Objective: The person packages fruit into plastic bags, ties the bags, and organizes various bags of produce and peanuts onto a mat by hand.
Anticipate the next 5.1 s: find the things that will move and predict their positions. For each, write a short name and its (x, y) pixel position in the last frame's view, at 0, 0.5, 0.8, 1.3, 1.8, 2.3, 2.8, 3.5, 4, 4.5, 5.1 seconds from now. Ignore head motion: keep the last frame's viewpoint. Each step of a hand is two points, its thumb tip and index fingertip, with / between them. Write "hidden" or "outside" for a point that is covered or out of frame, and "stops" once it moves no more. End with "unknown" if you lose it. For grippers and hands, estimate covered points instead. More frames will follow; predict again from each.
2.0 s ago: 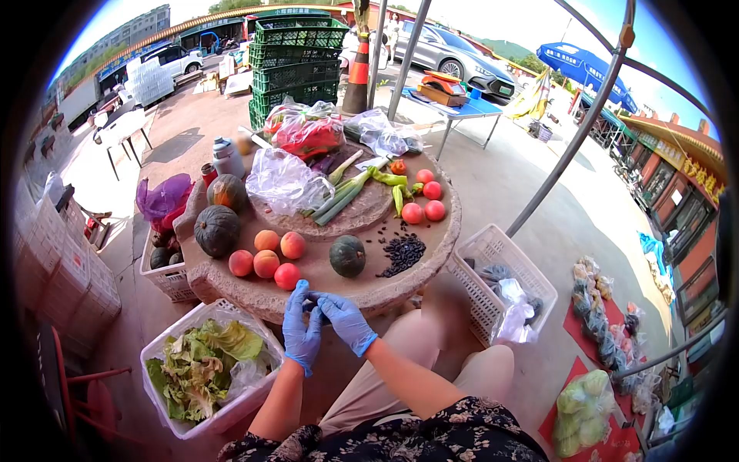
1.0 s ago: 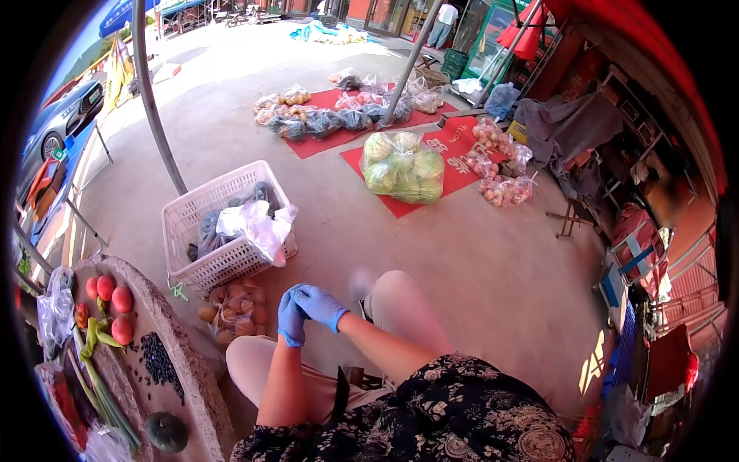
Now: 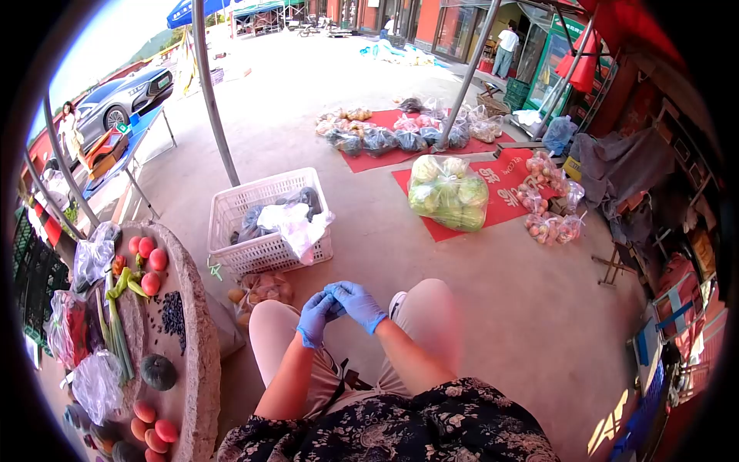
left hand: (328, 295)/(335, 292) (397, 262)/(404, 257) (383, 259)/(389, 268) (386, 235)/(397, 246) (408, 238)/(410, 254) (553, 145)/(551, 160) (572, 143)/(573, 150) (627, 176)/(627, 181) (622, 177)/(622, 181) (613, 157)/(612, 160) (593, 169)/(591, 176)
right hand: (333, 288)/(327, 289) (405, 253)/(400, 249) (384, 262)/(382, 260) (381, 251)/(386, 243) (438, 249)/(437, 251) (582, 193)/(574, 192) (605, 164)/(602, 166) (643, 195)/(639, 195) (635, 182)/(632, 184) (616, 164)/(614, 166) (592, 178)/(590, 182)

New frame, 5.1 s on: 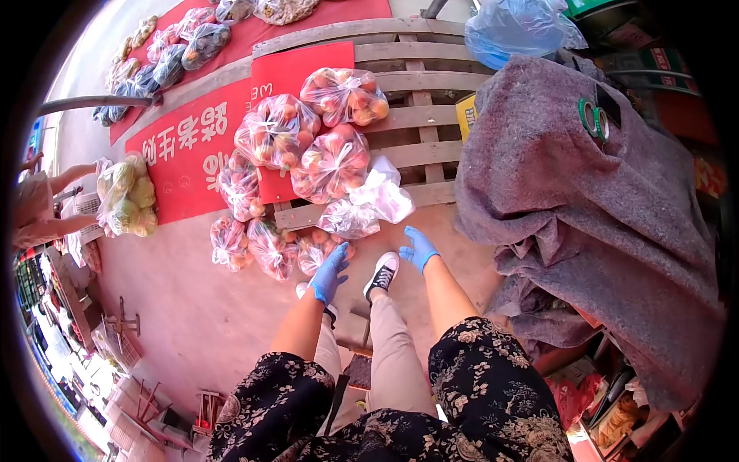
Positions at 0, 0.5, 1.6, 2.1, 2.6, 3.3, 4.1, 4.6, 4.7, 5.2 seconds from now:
bunch of empty white plastic bags: (369, 202) (363, 208) (347, 253) (323, 279) (312, 304) (228, 281) (219, 281) (226, 281) stops
left hand: (338, 248)/(345, 244) (336, 241)/(340, 240) (314, 290)/(318, 286) (306, 319)/(298, 309) (309, 355)/(283, 325) (222, 322)/(209, 316) (209, 321)/(198, 316) (213, 320)/(201, 314) stops
right hand: (406, 229)/(407, 226) (372, 224)/(374, 226) (307, 300)/(309, 281) (316, 304)/(311, 293) (304, 325)/(292, 320) (285, 301)/(276, 290) (304, 289)/(292, 283) (331, 278)/(322, 263) stops

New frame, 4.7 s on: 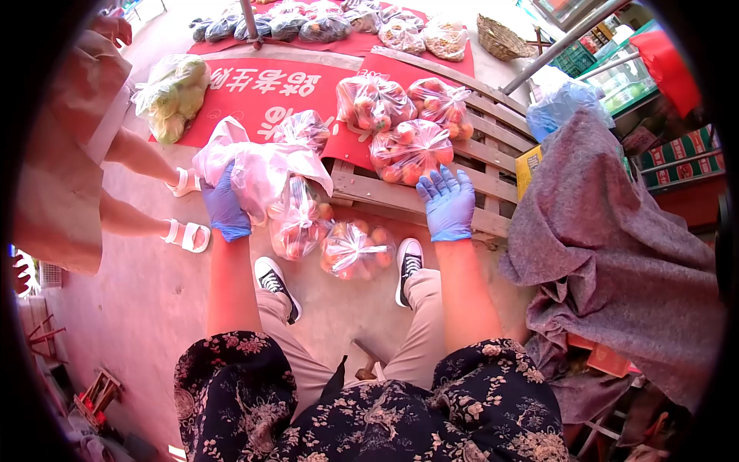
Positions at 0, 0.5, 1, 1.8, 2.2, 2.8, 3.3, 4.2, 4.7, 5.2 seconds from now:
bunch of empty white plastic bags: (263, 169) (265, 168) (266, 168) (278, 164) (290, 171) (322, 177) (373, 181) (298, 231) (333, 338) (335, 357)
left hand: (231, 163)/(217, 152) (235, 160)/(225, 150) (238, 160)/(224, 151) (252, 157)/(234, 145) (270, 165)/(251, 150) (316, 172)/(304, 153) (350, 191)/(342, 164) (306, 227)/(304, 209) (330, 351)/(327, 337) (329, 366)/(333, 347)
right hand: (461, 172)/(441, 166) (461, 173)/(444, 167) (490, 179)/(474, 172) (492, 179)/(471, 169) (482, 175)/(460, 167) (419, 167)/(402, 157) (384, 180)/(379, 166) (313, 224)/(298, 213) (335, 317)/(328, 315) (346, 348)/(342, 334)

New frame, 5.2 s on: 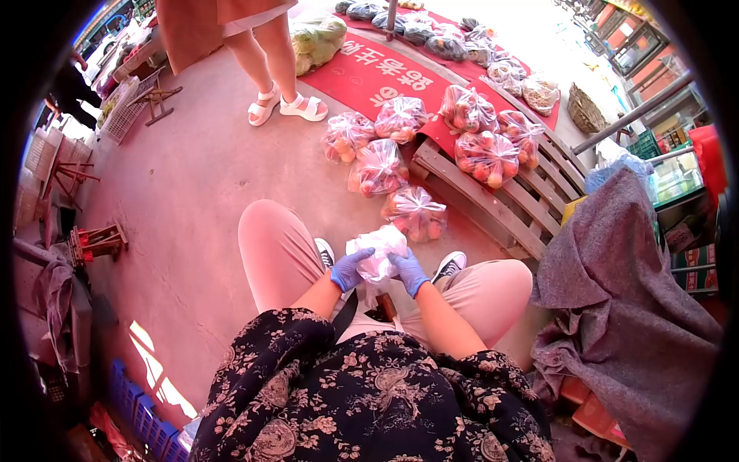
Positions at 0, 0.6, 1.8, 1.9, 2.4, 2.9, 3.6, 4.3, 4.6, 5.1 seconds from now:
bunch of empty white plastic bags: (376, 254) (376, 226) (395, 217) (398, 221) (394, 227) (389, 239) (358, 234) (368, 238) (365, 242) (365, 246)
left hand: (372, 250)/(380, 244) (358, 227)/(356, 201) (389, 230)/(398, 227) (387, 232)/(392, 227) (383, 234)/(386, 226) (382, 241)/(390, 237) (352, 225)/(355, 218) (356, 226)/(368, 224) stops
right hand: (388, 253)/(389, 243) (415, 222)/(415, 205) (398, 228)/(410, 220) (406, 234)/(409, 220) (422, 231)/(417, 223) (411, 237)/(407, 226) (370, 243)/(364, 240) (389, 232)/(381, 232) (386, 236)/(377, 240) (384, 239)/(376, 240)

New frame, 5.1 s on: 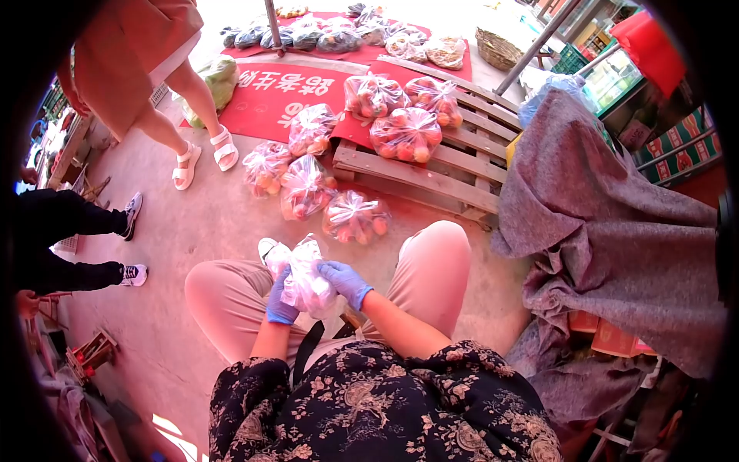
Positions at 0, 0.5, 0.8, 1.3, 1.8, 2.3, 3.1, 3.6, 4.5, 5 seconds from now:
bunch of empty white plastic bags: (303, 278) (300, 270) (303, 269) (306, 262) (328, 172) (366, 148) (351, 139) (340, 137) (335, 131) (334, 132)
left hand: (288, 265)/(304, 257) (287, 263)/(303, 253) (288, 262)/(304, 252) (290, 252)/(305, 242) (307, 160)/(319, 155) (345, 133)/(359, 131) (330, 126)/(343, 120) (322, 122)/(332, 118) stops
right hand: (317, 265)/(312, 268) (319, 259)/(314, 265) (320, 258)/(315, 262) (334, 242)/(328, 247) (422, 114)/(430, 108) (436, 110)/(449, 105) (365, 102)/(359, 99) (347, 104)/(341, 111) (332, 111)/(333, 108) (331, 111)/(333, 109)

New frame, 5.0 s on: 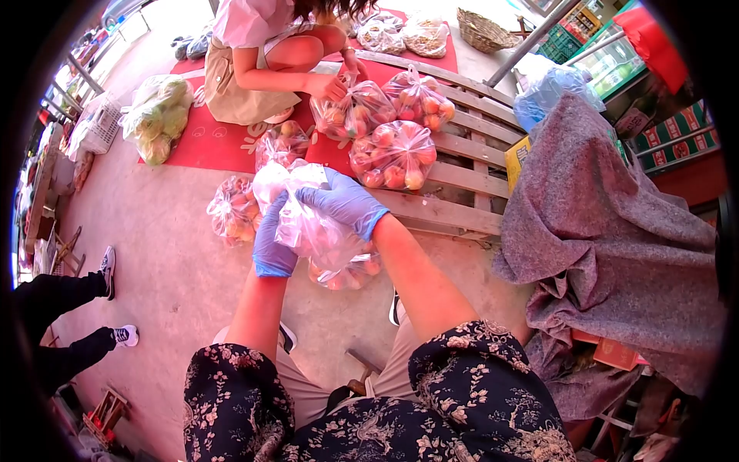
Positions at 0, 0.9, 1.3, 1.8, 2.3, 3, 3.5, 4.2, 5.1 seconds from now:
bunch of empty white plastic bags: (307, 214) (308, 215) (309, 216) (311, 191) (227, 196) (202, 199) (270, 190) (314, 187) (286, 193)
small tied clear bag of peaches: (345, 268) (345, 268) (345, 268) (345, 268) (345, 268) (335, 257) (388, 250) (456, 187) (448, 190)
left hand: (280, 197)/(295, 187) (279, 197)/(296, 187) (281, 196)/(296, 186) (277, 197)/(279, 187) (210, 197)/(210, 183) (178, 198)/(184, 187) (250, 183)/(254, 171) (301, 178)/(301, 170) (268, 186)/(269, 174)
right hand: (297, 192)/(299, 176) (297, 191)/(299, 177) (297, 192)/(300, 178) (325, 172)/(328, 160) (332, 173)/(326, 175) (344, 256)/(349, 256) (408, 235)/(420, 235) (475, 185)/(478, 181) (461, 181)/(466, 169)

